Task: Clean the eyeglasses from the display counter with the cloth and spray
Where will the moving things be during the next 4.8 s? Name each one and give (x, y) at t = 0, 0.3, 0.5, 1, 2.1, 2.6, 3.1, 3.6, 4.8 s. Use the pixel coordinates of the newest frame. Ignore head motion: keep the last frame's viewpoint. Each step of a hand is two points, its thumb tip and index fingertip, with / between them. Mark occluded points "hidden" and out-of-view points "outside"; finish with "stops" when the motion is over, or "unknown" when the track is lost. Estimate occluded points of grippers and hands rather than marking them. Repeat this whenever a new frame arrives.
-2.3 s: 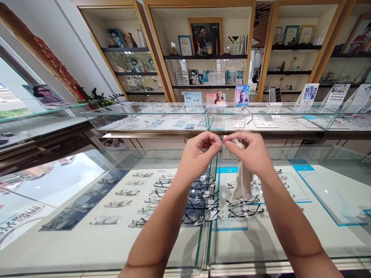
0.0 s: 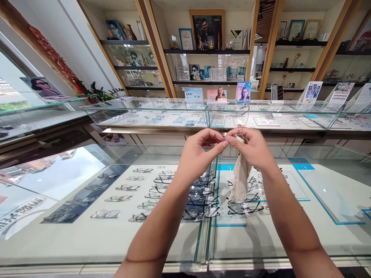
thin metal-rimmed eyeglasses: (239, 128) (241, 128) (240, 129) (237, 129) (234, 130) (238, 129) (238, 130) (249, 143) (231, 164)
beige cleaning cloth: (240, 175) (241, 174) (241, 176) (241, 175) (241, 176) (243, 176) (243, 174) (252, 195) (242, 209)
small white spray bottle: hidden hidden hidden hidden hidden hidden hidden (191, 163) (193, 152)
left hand: (230, 142)/(223, 142) (232, 142)/(224, 143) (232, 143)/(224, 143) (231, 144)/(224, 142) (230, 148)/(221, 150) (225, 148)/(217, 151) (216, 140)/(208, 148) (181, 136)/(177, 143) (195, 150)/(193, 146)
right hand: (223, 137)/(224, 140) (224, 137)/(225, 140) (225, 137)/(224, 140) (224, 139)/(224, 142) (222, 144)/(224, 147) (223, 143)/(227, 149) (237, 133)/(227, 149) (248, 139)/(236, 148) (235, 169)/(232, 182)

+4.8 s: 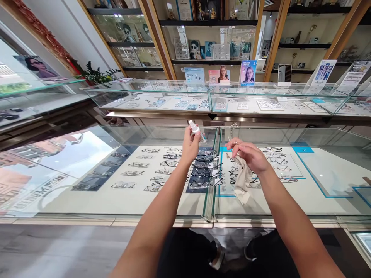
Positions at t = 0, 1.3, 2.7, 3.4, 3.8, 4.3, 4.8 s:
thin metal-rimmed eyeglasses: (234, 141) (243, 136) (232, 141) (238, 137) (236, 139) (237, 139) (239, 141)
small white spray bottle: (197, 131) (204, 149) (220, 152) (199, 134) stops
left hand: (199, 130)/(197, 126) (189, 128)/(202, 152) (225, 150)/(221, 152) (203, 136)/(200, 136) (195, 138)/(191, 135) (149, 161)/(149, 164) (132, 166)/(135, 165)
right hand: (238, 145)/(234, 158) (248, 136)/(237, 139) (230, 141)/(222, 148) (239, 133)/(234, 140) (237, 135)/(232, 141) (238, 133)/(234, 139) (240, 132)/(238, 138)

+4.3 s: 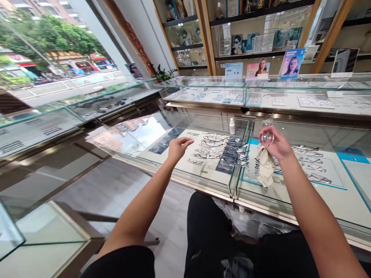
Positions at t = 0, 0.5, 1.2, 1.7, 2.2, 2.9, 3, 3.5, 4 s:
thin metal-rimmed eyeglasses: (267, 132) (269, 134) (277, 136) (297, 134) (287, 108) (283, 94) (282, 94) (282, 94) (271, 99)
beige cleaning cloth: (265, 166) (266, 166) (260, 166) (244, 160) (260, 137) (261, 132) (261, 132) (264, 129) (254, 131)
left hand: (192, 140)/(192, 143) (182, 142)/(183, 142) (252, 151)/(258, 149) (238, 137)/(240, 142) (257, 105)/(252, 114) (278, 107)/(267, 114) (278, 106)/(269, 119) (280, 104)/(268, 125) (269, 105)/(261, 115)
right hand: (270, 126)/(265, 131) (272, 125)/(268, 131) (279, 130)/(277, 138) (305, 131)/(291, 140) (286, 99)/(272, 106) (279, 95)/(262, 101) (278, 97)/(263, 103) (281, 97)/(264, 102) (267, 108)/(261, 115)

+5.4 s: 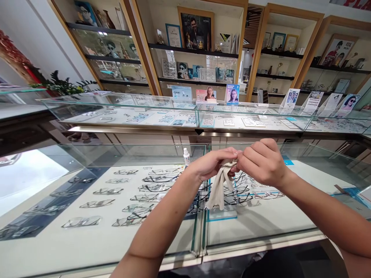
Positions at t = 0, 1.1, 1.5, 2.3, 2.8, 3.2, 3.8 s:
thin metal-rimmed eyeglasses: (233, 161) (222, 132) (230, 129) (229, 129) (229, 129) (232, 129) (230, 127)
beige cleaning cloth: (221, 182) (213, 150) (220, 160) (225, 150) (226, 151) (226, 156) (224, 153)
left hand: (241, 157)/(233, 158) (229, 136)/(213, 131) (236, 143)/(224, 140) (237, 140)/(230, 142) (226, 138)/(229, 142) (237, 144)/(231, 146) (214, 126)/(222, 136)
right hand: (232, 159)/(245, 166) (235, 132)/(235, 144) (229, 132)/(227, 136) (230, 130)/(225, 136) (232, 133)/(226, 136) (232, 130)/(230, 134) (235, 132)/(235, 137)

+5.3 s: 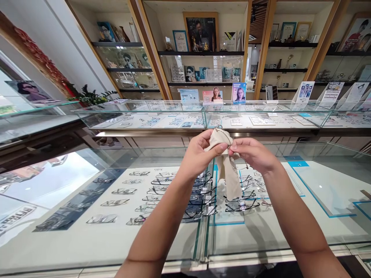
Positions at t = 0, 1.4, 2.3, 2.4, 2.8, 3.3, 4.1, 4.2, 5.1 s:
thin metal-rimmed eyeglasses: (228, 143) (234, 134) (228, 144) (228, 144) (231, 145) (234, 142) (226, 138) (222, 137) (230, 124)
beige cleaning cloth: (226, 158) (232, 157) (240, 168) (240, 168) (238, 171) (235, 172) (279, 132) (276, 139) (268, 140)
left hand: (231, 145)/(224, 141) (231, 140)/(223, 142) (229, 149)/(220, 119) (230, 152)/(223, 122) (230, 147)/(220, 126) (223, 136)/(215, 131) (223, 148)/(194, 132) (221, 149)/(187, 132) (167, 142)/(169, 131)
right hand: (228, 147)/(230, 154) (238, 134)/(235, 141) (232, 146)/(233, 155) (232, 147)/(234, 156) (234, 139)/(233, 152) (241, 127)/(228, 149) (294, 113)/(287, 121) (284, 117)/(279, 121) (241, 140)/(253, 122)

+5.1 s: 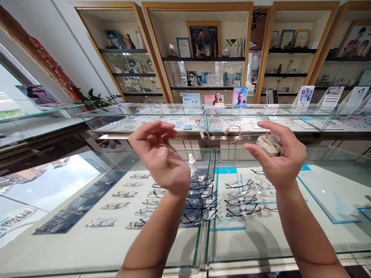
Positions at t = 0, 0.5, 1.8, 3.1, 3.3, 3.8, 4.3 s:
beige cleaning cloth: (269, 144) (277, 142) (275, 141) (277, 141) (277, 141) (277, 142) (274, 143)
left hand: (170, 146)/(172, 134) (186, 131)/(177, 154) (189, 135)/(190, 148) (179, 132)/(173, 157) (187, 130)/(192, 143) (190, 132)/(191, 142) (209, 141)/(199, 127)
right hand: (243, 143)/(254, 126) (248, 144)/(262, 122) (247, 141)/(259, 122) (251, 139)/(262, 122) (251, 139)/(263, 122) (250, 141)/(262, 123) (248, 141)/(260, 124)

